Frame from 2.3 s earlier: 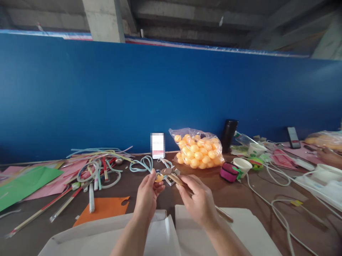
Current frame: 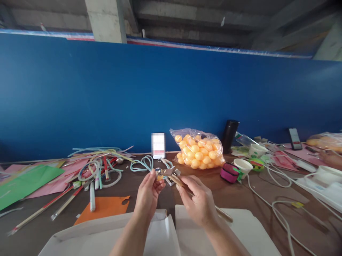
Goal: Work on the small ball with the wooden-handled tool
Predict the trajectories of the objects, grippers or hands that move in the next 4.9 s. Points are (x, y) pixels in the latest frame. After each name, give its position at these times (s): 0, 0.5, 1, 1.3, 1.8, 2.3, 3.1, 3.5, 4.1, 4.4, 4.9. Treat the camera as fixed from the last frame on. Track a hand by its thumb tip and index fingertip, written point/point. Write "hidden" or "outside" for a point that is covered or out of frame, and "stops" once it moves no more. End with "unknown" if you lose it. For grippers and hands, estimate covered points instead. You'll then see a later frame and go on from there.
wooden-handled hammer: (196, 195) (196, 194) (198, 194) (197, 193) (197, 195) (196, 195) (201, 197) (213, 201) (208, 206) stops
right hand: (181, 186)/(176, 179) (182, 186)/(177, 179) (183, 185)/(178, 178) (183, 184)/(178, 178) (183, 184)/(178, 178) (181, 186)/(176, 179) (184, 187)/(178, 181) (197, 202)/(188, 197) (184, 183)/(180, 183) (174, 176)/(173, 179) (173, 175)/(172, 176)

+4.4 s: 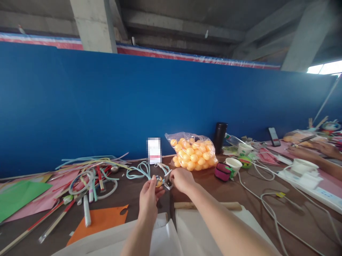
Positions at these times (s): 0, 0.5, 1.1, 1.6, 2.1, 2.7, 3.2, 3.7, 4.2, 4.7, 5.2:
small metal thumbtack: hidden hidden (174, 173) (166, 179) stops
right hand: (172, 179)/(171, 182) (171, 179)/(169, 180) (172, 171)/(173, 175) (167, 178)/(166, 179) (166, 181)/(166, 181) stops

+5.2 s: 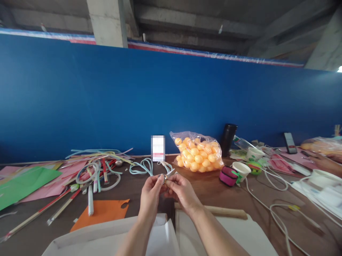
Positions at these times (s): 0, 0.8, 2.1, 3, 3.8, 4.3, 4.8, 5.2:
wooden-handled hammer: (209, 210) (209, 210) (206, 197) (199, 198) (199, 198) (199, 198) (197, 200) (197, 200)
right hand: (166, 180)/(168, 182) (165, 179)/(169, 184) (197, 197)/(190, 192) (191, 200)/(184, 195) (191, 198)/(184, 192) (191, 197)/(185, 192) (190, 202)/(183, 196) (190, 202)/(183, 195)

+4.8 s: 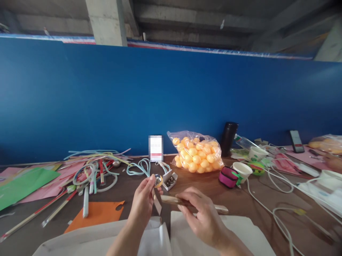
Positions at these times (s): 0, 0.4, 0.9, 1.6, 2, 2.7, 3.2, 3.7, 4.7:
right hand: (184, 206)/(177, 199) (184, 206)/(178, 198) (184, 207)/(178, 198) (184, 202)/(178, 196) stops

